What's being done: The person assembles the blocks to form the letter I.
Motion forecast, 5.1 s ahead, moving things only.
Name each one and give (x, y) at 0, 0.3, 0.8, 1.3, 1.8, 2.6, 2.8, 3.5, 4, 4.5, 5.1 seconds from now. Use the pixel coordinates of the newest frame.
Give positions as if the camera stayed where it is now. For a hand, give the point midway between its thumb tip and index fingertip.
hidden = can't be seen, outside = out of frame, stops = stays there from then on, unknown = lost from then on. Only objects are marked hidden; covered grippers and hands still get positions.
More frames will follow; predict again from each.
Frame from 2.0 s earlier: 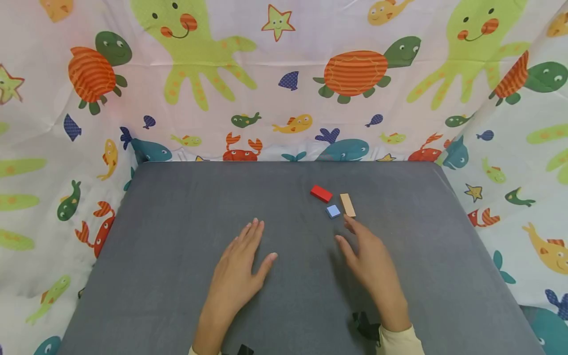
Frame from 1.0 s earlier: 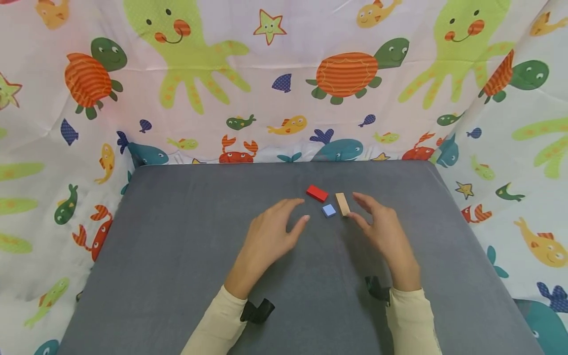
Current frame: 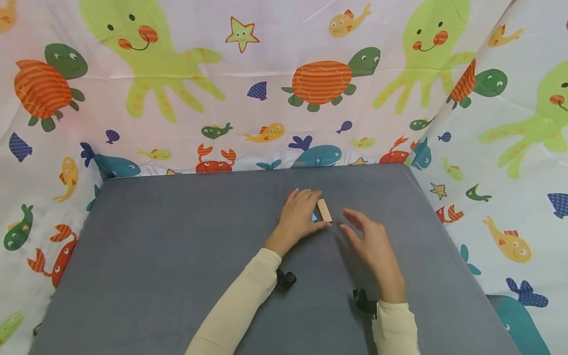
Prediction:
natural wood rectangular block: (324, 210) (325, 211) (324, 209) (291, 199) (268, 214) (271, 222) (269, 223) (269, 224) (266, 227) stops
red rectangular block: (294, 199) (294, 199) (294, 199) (294, 199) (294, 199) (287, 198) (286, 199) (287, 196) (274, 213) (267, 240) (259, 255)
left hand: (326, 207) (325, 209) (324, 208) (293, 200) (270, 214) (272, 222) (271, 222) (271, 223) (268, 226) stops
right hand: (344, 218) (346, 220) (345, 216) (321, 197) (300, 195) (296, 198) (293, 199) (296, 197) (290, 219) (282, 243) (272, 255)

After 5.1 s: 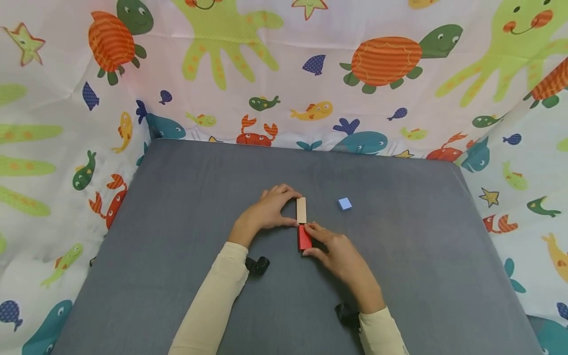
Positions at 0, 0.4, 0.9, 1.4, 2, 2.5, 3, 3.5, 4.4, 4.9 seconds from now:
right hand: (306, 238) (306, 237) (304, 236) (302, 236) (302, 236) (302, 235) (302, 235) (302, 235) (340, 208) (349, 200)

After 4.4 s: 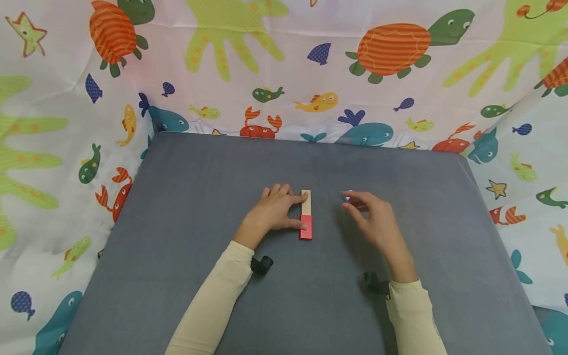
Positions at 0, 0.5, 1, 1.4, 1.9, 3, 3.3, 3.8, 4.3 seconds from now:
small blue cube: (347, 196) (349, 196) (349, 196) (339, 194) (320, 182) (306, 181) stops
right hand: (345, 201) (354, 193) (352, 195) (342, 196) (324, 184) (309, 182) stops

